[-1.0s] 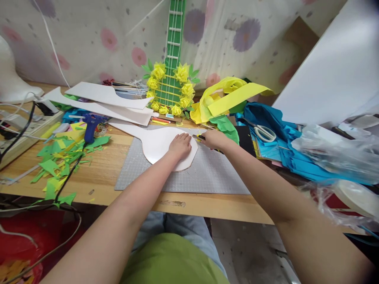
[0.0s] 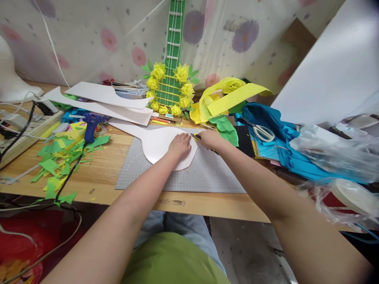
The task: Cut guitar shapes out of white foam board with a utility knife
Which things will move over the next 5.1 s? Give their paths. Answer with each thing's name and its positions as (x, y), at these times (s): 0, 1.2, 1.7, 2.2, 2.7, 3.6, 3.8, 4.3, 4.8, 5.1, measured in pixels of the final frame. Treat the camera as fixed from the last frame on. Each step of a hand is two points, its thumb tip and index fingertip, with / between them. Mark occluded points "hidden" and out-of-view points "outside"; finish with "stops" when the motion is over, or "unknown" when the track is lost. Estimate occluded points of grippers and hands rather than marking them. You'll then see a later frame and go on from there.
yellow and black utility knife: (200, 138) (208, 137) (200, 133) (203, 137) (205, 140) (211, 138) (207, 136) (202, 134) stops
right hand: (199, 139)/(202, 140) (206, 139)/(207, 138) (201, 136)/(202, 135) (203, 139)/(205, 139) (203, 142)/(206, 142) (209, 140)/(209, 136) (204, 137)/(204, 133) (199, 136)/(200, 134) (202, 137)/(203, 136) (203, 138)/(203, 137)

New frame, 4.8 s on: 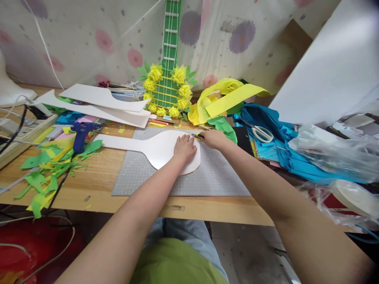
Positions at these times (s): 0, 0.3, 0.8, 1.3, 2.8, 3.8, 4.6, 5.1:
yellow and black utility knife: (201, 137) (202, 138) (204, 139) (205, 143) (211, 151) (203, 136) (217, 147) (208, 142)
right hand: (201, 139)/(202, 138) (201, 140)/(202, 139) (203, 142)/(203, 140) (205, 145)/(206, 144) (208, 152)/(211, 152) (200, 139)/(200, 135) (212, 148)/(213, 148) (203, 139)/(202, 135)

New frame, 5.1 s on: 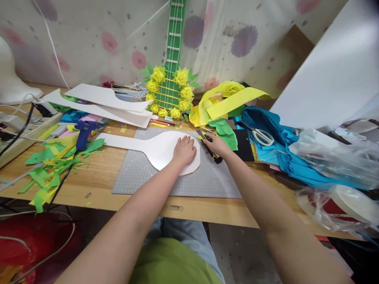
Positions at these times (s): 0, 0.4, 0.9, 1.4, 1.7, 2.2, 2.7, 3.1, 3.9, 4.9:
white guitar-shaped foam board cutout: (162, 149) (164, 149) (172, 150) (178, 157) (179, 156) (179, 127) (181, 108) (174, 114) (173, 115) (174, 130)
yellow and black utility knife: (208, 144) (213, 145) (217, 145) (216, 142) (227, 157) stops
left hand: (195, 146)/(193, 140) (197, 143)/(197, 136) (181, 140)/(174, 131) (186, 142)/(182, 129) (190, 142)/(186, 125) (154, 122)/(151, 121) (149, 116)/(155, 122) (158, 138)/(154, 132) (156, 146)/(154, 141) (151, 144)/(150, 143)
right hand: (203, 140)/(203, 136) (208, 140)/(208, 136) (212, 143)/(213, 139) (208, 141)/(210, 134) (208, 130)/(202, 131) (211, 134)/(214, 133) (195, 143)/(197, 137) (192, 145)/(194, 140) (197, 145)/(196, 143) (201, 141)/(202, 142)

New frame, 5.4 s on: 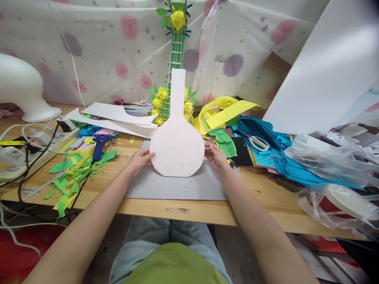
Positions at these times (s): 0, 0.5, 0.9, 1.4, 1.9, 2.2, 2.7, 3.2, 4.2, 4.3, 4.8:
white guitar-shaped foam board cutout: (177, 138) (176, 140) (175, 137) (177, 121) (194, 123) (192, 122) (196, 113) (180, 137) (157, 175) (157, 174) (154, 176)
left hand: (157, 154)/(157, 152) (157, 154)/(157, 152) (149, 145)/(149, 148) (166, 151)/(164, 138) (167, 152)/(155, 141) (173, 161)/(173, 146) (169, 158)/(161, 143) (162, 142)/(152, 136) (154, 150)/(158, 151) (160, 147)/(162, 149) (169, 143)/(170, 143)
right hand: (208, 144)/(206, 145) (201, 144)/(200, 143) (199, 146)/(199, 144) (197, 139)/(200, 138) (209, 138)/(213, 138) (209, 138)/(213, 137) (210, 134)/(216, 135) (200, 146)/(203, 145) (181, 155)/(180, 154) (178, 152)/(179, 152) (173, 151)/(176, 154)

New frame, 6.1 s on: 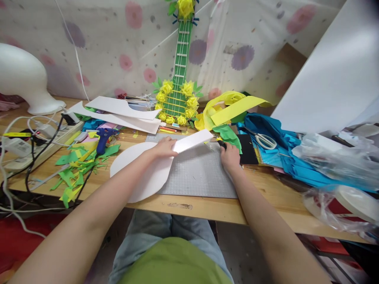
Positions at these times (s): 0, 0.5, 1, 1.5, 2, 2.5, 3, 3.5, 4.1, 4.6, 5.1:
white guitar-shaped foam board cutout: (150, 164) (156, 151) (153, 152) stops
yellow and black utility knife: (223, 145) (215, 146) (195, 158) (192, 155) (196, 157) (199, 159) (200, 159) (205, 161) (200, 160) (202, 160) (210, 161)
left hand: (176, 155)/(179, 143) (179, 156)/(189, 147) (176, 152)/(177, 146) (177, 153)/(178, 146) unknown
right hand: (223, 146)/(224, 143) (211, 144)/(211, 147) (193, 161)/(193, 159) (190, 157)/(193, 156) (194, 159)/(196, 157) (197, 161)/(199, 159) (199, 162)/(200, 160) (203, 164)/(204, 162) (198, 162)/(199, 160) (200, 162)/(201, 160) (208, 165)/(209, 163)

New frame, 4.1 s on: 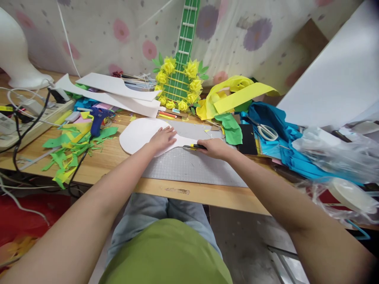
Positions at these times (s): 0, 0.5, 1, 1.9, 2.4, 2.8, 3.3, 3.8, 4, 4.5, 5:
white guitar-shaped foam board cutout: (149, 137) (150, 137) (150, 138) (151, 138) (154, 138) (148, 129) (146, 125) (153, 132) (150, 136) stops
yellow and black utility knife: (200, 147) (202, 147) (210, 149) (216, 135) (220, 141) (225, 140) (228, 140) (219, 139) (207, 136) (192, 136) (197, 138)
left hand: (175, 139)/(177, 133) (175, 139)/(177, 133) (176, 139)/(177, 133) (177, 149)/(178, 137) (191, 151)/(194, 140) (186, 149)/(197, 131) (182, 144)/(194, 124) (183, 146)/(189, 138) (184, 145)/(184, 145) (185, 148)/(185, 145) (185, 148)/(185, 143)
right hand: (198, 150)/(198, 147) (199, 150)/(200, 148) (207, 153)/(208, 151) (211, 135)/(213, 134) (215, 139)/(217, 141) (219, 136)/(220, 139) (222, 133)/(224, 137) (213, 139)/(214, 137) (203, 139)/(203, 134) (190, 140)/(187, 136) (195, 141)/(191, 137)

